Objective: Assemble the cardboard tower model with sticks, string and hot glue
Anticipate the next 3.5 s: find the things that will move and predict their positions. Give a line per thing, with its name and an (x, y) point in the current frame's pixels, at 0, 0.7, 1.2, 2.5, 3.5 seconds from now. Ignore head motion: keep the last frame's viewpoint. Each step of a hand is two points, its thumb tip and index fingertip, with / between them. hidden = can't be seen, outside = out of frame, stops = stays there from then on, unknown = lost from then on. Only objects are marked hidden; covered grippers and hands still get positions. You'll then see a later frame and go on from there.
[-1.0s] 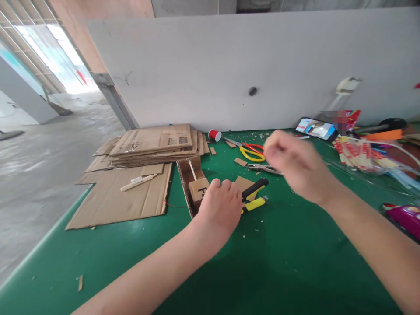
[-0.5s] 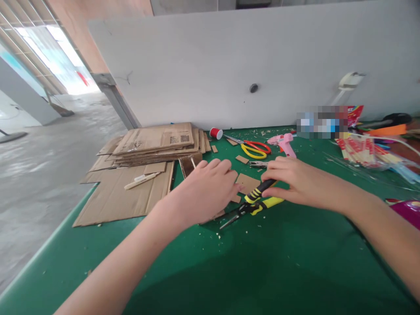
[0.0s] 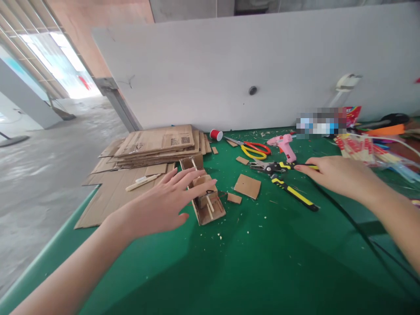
cardboard tower model with sticks: (202, 190) (206, 164) (209, 154) (214, 157) (216, 159)
yellow and black cutting pliers: (281, 176) (292, 174) stops
left hand: (178, 205)/(214, 182) (200, 177)/(205, 147) (212, 157)/(199, 153) (202, 135)/(201, 122) (207, 139)/(208, 126)
right hand: (298, 166)/(309, 172) (255, 191)/(249, 161) (203, 177)/(220, 139) (227, 152)/(222, 144) (217, 123)/(219, 128)

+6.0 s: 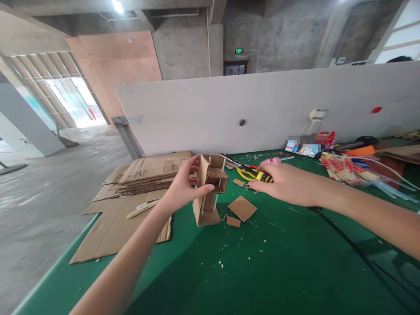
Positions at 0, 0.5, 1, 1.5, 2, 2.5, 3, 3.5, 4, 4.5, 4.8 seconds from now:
cardboard tower model with sticks: (209, 189) (211, 187) (212, 186) (212, 186) (213, 187) (212, 187) (212, 186) (213, 187) (208, 185) (207, 185) (201, 171)
yellow and black cutting pliers: (253, 173) (244, 170) (245, 171) (247, 174) (250, 173) (250, 174) (251, 175) (252, 175) (257, 171) (270, 195) (282, 204)
left hand: (213, 185)/(202, 157) (219, 194)/(205, 161) (221, 196)/(204, 162) (220, 196)/(204, 162) (221, 198)/(205, 161) (220, 197)/(205, 161) (221, 199)/(207, 160) (221, 199)/(207, 161) (211, 187)/(197, 160) (203, 196)/(202, 170) (202, 187)/(197, 164)
right hand: (249, 180)/(260, 183) (245, 179)/(257, 177) (249, 180)/(258, 176) (251, 181)/(257, 178) (255, 178)/(261, 177) (249, 181)/(260, 178) (250, 180)/(258, 178) (254, 179)/(262, 176) (252, 178)/(261, 168) (266, 200)/(278, 191) (238, 211)/(243, 200)

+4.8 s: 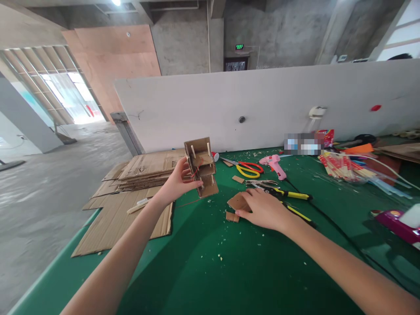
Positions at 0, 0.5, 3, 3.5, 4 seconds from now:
cardboard tower model with sticks: (201, 167) (200, 164) (199, 191) (207, 197) (206, 198)
red string: (189, 203) (189, 203) hidden hidden (297, 177)
left hand: (202, 183)/(198, 160) (198, 179)/(198, 158) (193, 205)/(201, 186) (215, 202)/(222, 178) (215, 184)/(214, 191)
right hand: (238, 207)/(243, 196) (223, 197)/(222, 184) unknown

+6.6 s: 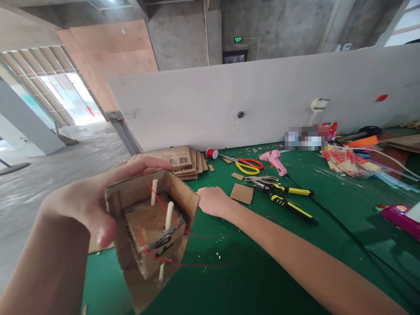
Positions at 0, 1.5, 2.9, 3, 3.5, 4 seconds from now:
cardboard tower model with sticks: (152, 232) (189, 180) (186, 178) (185, 178) (186, 179) (188, 183)
red string: (190, 238) (190, 238) hidden hidden hidden (295, 95)
left hand: (113, 236)/(171, 169) (189, 181)/(183, 147) (187, 175)/(173, 149) (187, 176)/(173, 150) (187, 173)/(172, 141) (195, 167)/(200, 173)
right hand: (204, 201)/(201, 204) (200, 162)/(196, 153) unknown

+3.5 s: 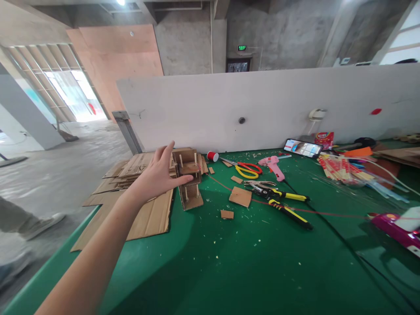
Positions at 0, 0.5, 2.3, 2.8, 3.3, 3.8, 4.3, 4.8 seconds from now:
cardboard tower model with sticks: (189, 179) (190, 182) (193, 182) (192, 178) (194, 180) (193, 180) (204, 181) (205, 183)
square cardboard piece with hole: (240, 197) (240, 197) (240, 197) (240, 197) (236, 195) (231, 186) (215, 156) (206, 155)
red string: hidden (290, 112) (210, 193) (257, 219) (240, 218) stops
left hand: (190, 174)/(177, 142) (198, 168)/(202, 174) (196, 134)/(198, 150) (187, 129)/(192, 144) (182, 149)/(184, 146) (186, 163)/(186, 151) (199, 161)/(197, 150) (204, 168)/(202, 148)

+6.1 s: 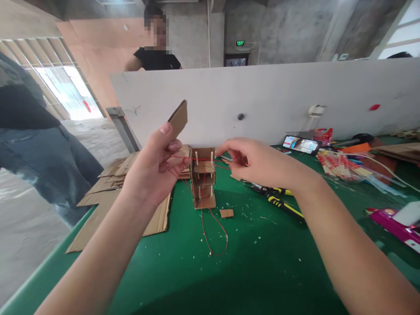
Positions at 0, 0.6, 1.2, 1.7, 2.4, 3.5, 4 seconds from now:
square cardboard piece with hole: (177, 121) (158, 116) (191, 135) (188, 136) (193, 145) (209, 157) (209, 156)
red string: (213, 197) (228, 177) (210, 218) (222, 213) (231, 198) stops
left hand: (171, 123)/(174, 135) (154, 116)/(155, 123) (185, 128)/(199, 149) (177, 127)/(200, 144) (175, 136)/(212, 146) (208, 162)/(211, 155) (210, 161)/(213, 155)
right hand: (231, 167)/(217, 160) (272, 169)/(264, 162) (194, 164)/(196, 174) (196, 173)/(202, 187) (219, 136)/(229, 152) (231, 133)/(243, 146) (229, 136)/(242, 148)

